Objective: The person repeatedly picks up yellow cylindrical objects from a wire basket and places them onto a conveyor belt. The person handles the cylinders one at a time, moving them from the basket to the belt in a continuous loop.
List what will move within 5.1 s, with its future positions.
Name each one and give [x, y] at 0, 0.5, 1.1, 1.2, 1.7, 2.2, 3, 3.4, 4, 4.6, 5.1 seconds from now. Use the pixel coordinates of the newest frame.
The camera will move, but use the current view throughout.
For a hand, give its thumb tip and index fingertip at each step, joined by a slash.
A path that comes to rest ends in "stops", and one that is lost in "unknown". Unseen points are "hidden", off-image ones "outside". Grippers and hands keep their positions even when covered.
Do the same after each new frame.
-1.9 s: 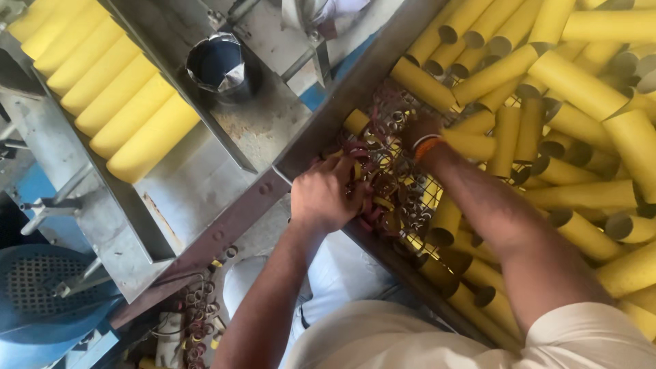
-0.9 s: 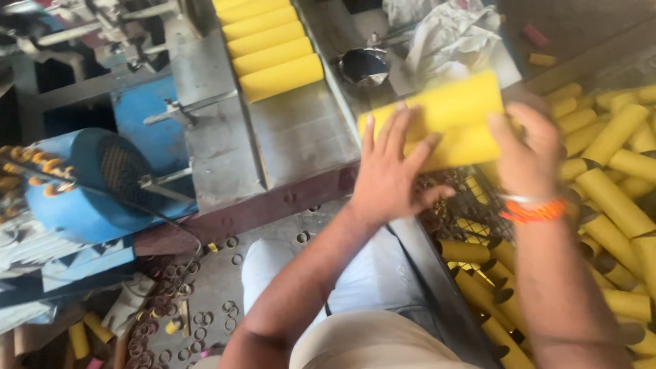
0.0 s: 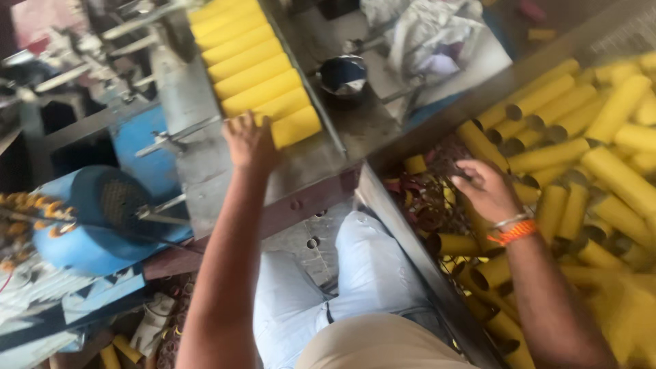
yellow cardboard tube: [269, 111] [238, 69] stops
yellow cardboard tube: [287, 130] [249, 95] stops
yellow cardboard tube: hidden hidden hidden hidden hidden [441, 141] [228, 52] stops
yellow cardboard tube: hidden hidden hidden hidden hidden [462, 199] [328, 136] [286, 135] [244, 83] stops
left hand: [280, 148]/[263, 117] [419, 190]/[419, 168] [428, 198]/[421, 179] [430, 195]/[421, 179] [438, 196]/[433, 185] [419, 192]/[399, 121] [339, 165]/[321, 124] [285, 142]/[283, 114] [380, 232]/[379, 232] [351, 303]/[343, 285] [356, 299]/[352, 279]
right hand: [455, 180]/[459, 166] [440, 220]/[450, 201] [441, 238]/[421, 226] [428, 243]/[415, 231] [431, 235]/[419, 220] [485, 189]/[484, 136] [343, 112]/[347, 97] [437, 156]/[436, 151] [473, 186]/[501, 164] [454, 176]/[473, 170] [505, 234]/[507, 215]

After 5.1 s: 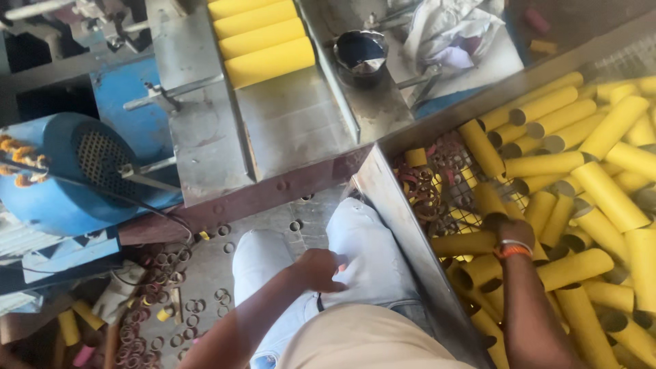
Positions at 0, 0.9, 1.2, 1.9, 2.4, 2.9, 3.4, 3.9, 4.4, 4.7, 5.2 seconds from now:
yellow cardboard tube: hidden [292, 83] [280, 100] [251, 36] stops
yellow cardboard tube: hidden [316, 117] [296, 124] [261, 59] stops
yellow cardboard tube: hidden hidden hidden hidden hidden hidden [351, 87] [283, 97] [250, 45] stops
yellow cardboard tube: hidden hidden hidden hidden hidden hidden [378, 122] [298, 121] [255, 76] stops
left hand: [342, 290]/[340, 270] [336, 153]/[304, 59] [302, 149]/[289, 85] [445, 193]/[459, 162] [436, 193]/[439, 168] [444, 194]/[443, 178] [380, 165]/[371, 99] [281, 142]/[272, 104] [427, 190]/[424, 149] [432, 188]/[430, 170] [431, 195]/[425, 177]
right hand: [490, 242]/[493, 224] [352, 75]/[345, 55] [359, 104]/[348, 88] [469, 235]/[471, 227] [469, 219]/[476, 208] [486, 215]/[481, 210] [416, 81]/[424, 56] [431, 124]/[435, 119] [458, 228]/[474, 217] [451, 209]/[464, 198] [455, 198]/[467, 188]

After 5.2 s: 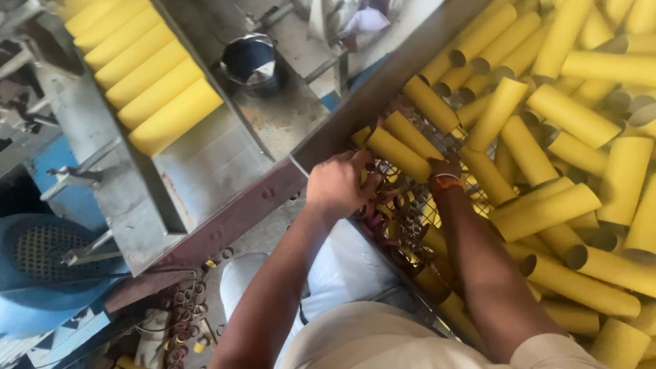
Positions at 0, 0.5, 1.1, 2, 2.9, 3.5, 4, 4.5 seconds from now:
yellow cardboard tube: [413, 138] [244, 184] [164, 125] [189, 105] [134, 71] stops
yellow cardboard tube: [400, 155] [390, 143] [230, 146] [218, 134] [128, 57] stops
yellow cardboard tube: hidden hidden hidden hidden hidden hidden [420, 235] [436, 190]
left hand: [375, 179]/[367, 160] [355, 197]/[343, 144] [220, 178]/[188, 144] [216, 168]/[192, 110] [381, 193]/[383, 163] [375, 182]/[369, 164] [384, 176]/[379, 161] [392, 192]/[386, 157]
right hand: [428, 157]/[438, 142] [422, 115]/[445, 71] [284, 118]/[286, 101] [418, 159]/[419, 151] [477, 155]/[493, 141] [487, 92]/[499, 59] [451, 219]/[455, 200] [472, 178]/[471, 171]

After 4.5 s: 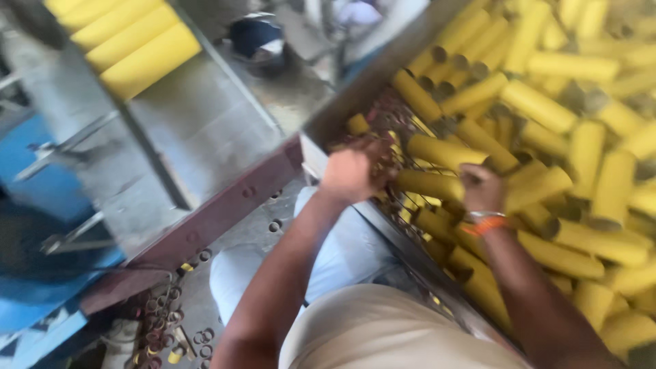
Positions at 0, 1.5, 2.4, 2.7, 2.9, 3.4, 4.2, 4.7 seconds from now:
yellow cardboard tube: [446, 154] [141, 46] stops
yellow cardboard tube: [427, 184] [156, 67] stops
yellow cardboard tube: hidden [403, 94] [390, 123] [396, 99] [259, 108] [185, 101] [150, 50] [150, 50]
yellow cardboard tube: hidden hidden [411, 150] [423, 132] [334, 128] [218, 119] [165, 72] [165, 72]
left hand: [396, 175]/[391, 143] [379, 148]/[369, 123] [383, 144]/[374, 120] [408, 168]/[374, 90] [347, 172]/[311, 93] [216, 145]/[196, 100] [380, 154]/[369, 135] [392, 151]/[376, 111]
right hand: [461, 172]/[460, 166] [430, 184]/[434, 172] [412, 120]/[403, 99] [462, 90]/[460, 69] [365, 77]/[366, 45] [328, 124]/[324, 106] [421, 160]/[421, 143] [465, 133]/[462, 121]

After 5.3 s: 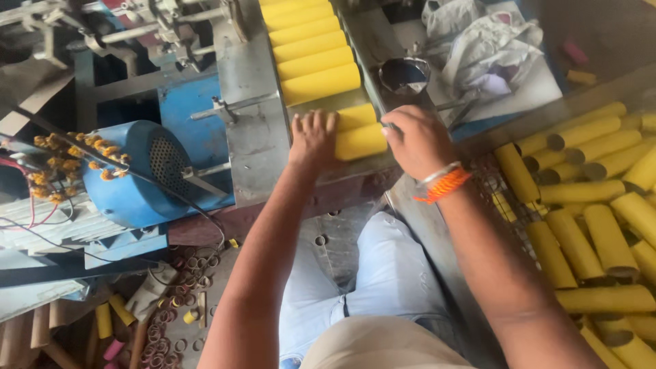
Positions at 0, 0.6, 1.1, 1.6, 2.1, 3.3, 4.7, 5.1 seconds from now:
yellow cardboard tube: [343, 119] [324, 74] stops
yellow cardboard tube: [356, 142] [330, 95] stops
yellow cardboard tube: hidden hidden hidden hidden [401, 114] [307, 63] stops
yellow cardboard tube: hidden hidden hidden [526, 265] [412, 151] [319, 87] stops
yellow cardboard tube: hidden hidden hidden hidden hidden hidden [507, 207] [385, 106]
yellow cardboard tube: hidden hidden hidden hidden hidden hidden [513, 233] [392, 149]
left hand: [348, 166]/[334, 109] [416, 144]/[420, 103] [464, 206]/[463, 181] [483, 208]/[469, 185] [420, 176]/[414, 127] [468, 207]/[470, 187] [489, 206]/[481, 160] [395, 183]/[375, 97]
right hand: [387, 131]/[386, 122] [513, 255]/[517, 243] [479, 233]/[486, 214] [540, 225]/[540, 218] [451, 116]/[454, 97] [484, 234]/[484, 207] [546, 226]/[549, 211] [419, 112]/[421, 110]

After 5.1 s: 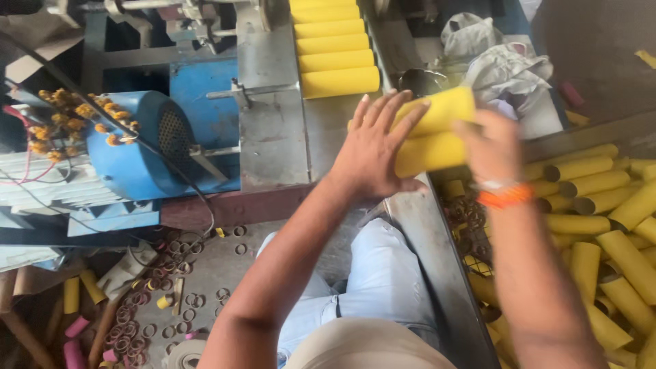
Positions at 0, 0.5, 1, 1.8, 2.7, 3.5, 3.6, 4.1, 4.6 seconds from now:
yellow cardboard tube: [422, 112] [359, 116] [351, 73] stops
yellow cardboard tube: [428, 153] [366, 141] [353, 96] stops
yellow cardboard tube: hidden hidden hidden hidden [477, 172] [362, 105] stops
yellow cardboard tube: hidden hidden hidden hidden [492, 225] [383, 151] [374, 153] [396, 123] [396, 123]
left hand: [422, 187]/[419, 102] [352, 165]/[359, 108] [485, 226]/[499, 189] [479, 233]/[483, 208] [475, 202]/[480, 138] [387, 172]/[386, 132] [374, 170]/[377, 132] [440, 187]/[452, 164] [481, 249]/[485, 224]
right hand: [451, 123]/[452, 121] [476, 181]/[478, 175] [464, 293]/[469, 275] [449, 297]/[445, 287] [510, 180]/[514, 167] [408, 134]/[411, 128] [428, 141]/[436, 131] [542, 293]/[540, 288] [521, 276]/[541, 259]

